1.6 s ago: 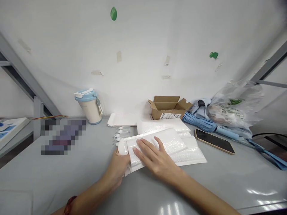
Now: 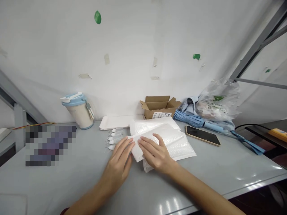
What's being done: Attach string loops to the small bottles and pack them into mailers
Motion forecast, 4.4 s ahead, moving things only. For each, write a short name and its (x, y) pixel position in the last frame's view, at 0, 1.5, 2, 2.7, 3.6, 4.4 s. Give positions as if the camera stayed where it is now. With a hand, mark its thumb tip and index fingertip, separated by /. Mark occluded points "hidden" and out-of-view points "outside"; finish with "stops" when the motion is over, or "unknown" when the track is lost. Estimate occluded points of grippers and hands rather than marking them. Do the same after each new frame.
white bubble mailer: (158, 137) (157, 122) stops
flat white paper envelope: (122, 121) (122, 121) (122, 121) (122, 120) (110, 115) (103, 118)
left hand: (128, 154)/(137, 143) (133, 121)/(132, 121) (114, 125)/(116, 124) (112, 125)/(113, 129) (97, 118)/(102, 116) (90, 126)/(92, 124)
right hand: (145, 149)/(138, 148) (162, 130)/(152, 123) (159, 131)/(152, 122) (158, 132)/(152, 122) (158, 132)/(152, 122) (154, 133)/(151, 123)

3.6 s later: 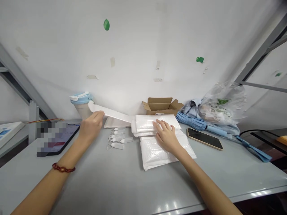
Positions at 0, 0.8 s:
flat white paper envelope: (113, 113) (106, 116)
left hand: (101, 117)/(106, 115) (95, 124)/(97, 122)

